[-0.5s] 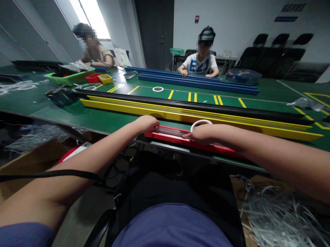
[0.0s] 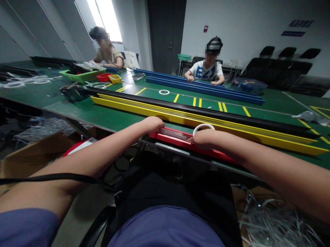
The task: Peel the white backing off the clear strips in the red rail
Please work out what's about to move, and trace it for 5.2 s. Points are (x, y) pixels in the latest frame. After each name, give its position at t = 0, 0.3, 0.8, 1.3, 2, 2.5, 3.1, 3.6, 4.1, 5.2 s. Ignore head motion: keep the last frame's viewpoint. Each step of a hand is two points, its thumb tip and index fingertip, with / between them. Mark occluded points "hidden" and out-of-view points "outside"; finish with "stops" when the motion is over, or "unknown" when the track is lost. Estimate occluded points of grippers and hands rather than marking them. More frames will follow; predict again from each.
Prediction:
long red rail: (246, 156) (244, 156) (242, 157) (240, 156) (244, 157) (251, 160) (255, 163) (253, 162) (254, 162) (268, 165)
white tape roll: (204, 132) (205, 132) (204, 132) (204, 133) (204, 132) (205, 133) (206, 135) (219, 139) (228, 137) (229, 138)
left hand: (160, 130)/(160, 131) (160, 130)/(160, 131) (161, 131)/(164, 131) (167, 133)/(169, 133) (177, 136)/(179, 136) (179, 137)/(178, 136) (180, 137)/(181, 135) (179, 136)/(180, 135) (179, 136)/(180, 135) (187, 140)/(186, 138)
right hand: (187, 141)/(194, 140) (188, 141)/(195, 141) (189, 141)/(193, 141) (189, 141)/(192, 142) (190, 142)/(193, 143) (189, 141)/(192, 142) (196, 144)/(190, 143) (215, 148)/(203, 143) (222, 146)/(209, 144) (211, 149)/(211, 150)

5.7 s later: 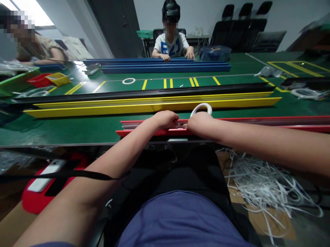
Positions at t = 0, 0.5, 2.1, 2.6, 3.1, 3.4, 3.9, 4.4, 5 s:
white tape roll: (202, 113) (216, 116) (238, 114) (238, 114) (235, 114) (234, 113) (234, 115) (233, 117) (234, 119)
left hand: (179, 126)/(175, 125) (180, 125)/(179, 124) (179, 125)/(178, 124) (179, 125)/(179, 124) (179, 125)/(178, 125) (180, 125)/(177, 125) (186, 125)/(184, 125) (192, 126)/(189, 124) (208, 125)/(203, 123)
right hand: (196, 128)/(193, 129) (215, 124)/(201, 122) (228, 124)/(221, 123) (224, 126)/(218, 125) unknown

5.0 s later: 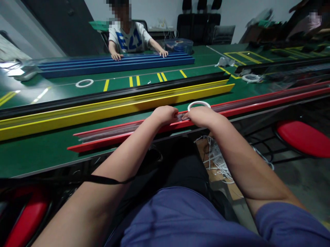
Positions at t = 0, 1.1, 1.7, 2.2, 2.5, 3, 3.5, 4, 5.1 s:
long red rail: (207, 115) (211, 113) (210, 115) (199, 116) (179, 123) (166, 125) (157, 128) (152, 129) (148, 130)
white tape roll: (199, 108) (201, 104) (203, 103) (183, 106) (164, 114) (153, 118) (160, 115) stops
left hand: (178, 118)/(174, 117) (178, 118)/(177, 116) (179, 119)/(179, 116) (159, 124)/(156, 122) (138, 129)/(136, 126) (114, 119)/(118, 127) (112, 119)/(116, 127) (120, 124)/(118, 132) (130, 132)/(144, 127)
right hand: (190, 119)/(185, 119) (191, 112)/(194, 107) (192, 111)/(196, 111) (172, 115)/(177, 115) (151, 121)/(157, 119) (136, 129)/(141, 125) (152, 125)/(151, 122) (152, 124)/(152, 122) (153, 124)/(152, 119)

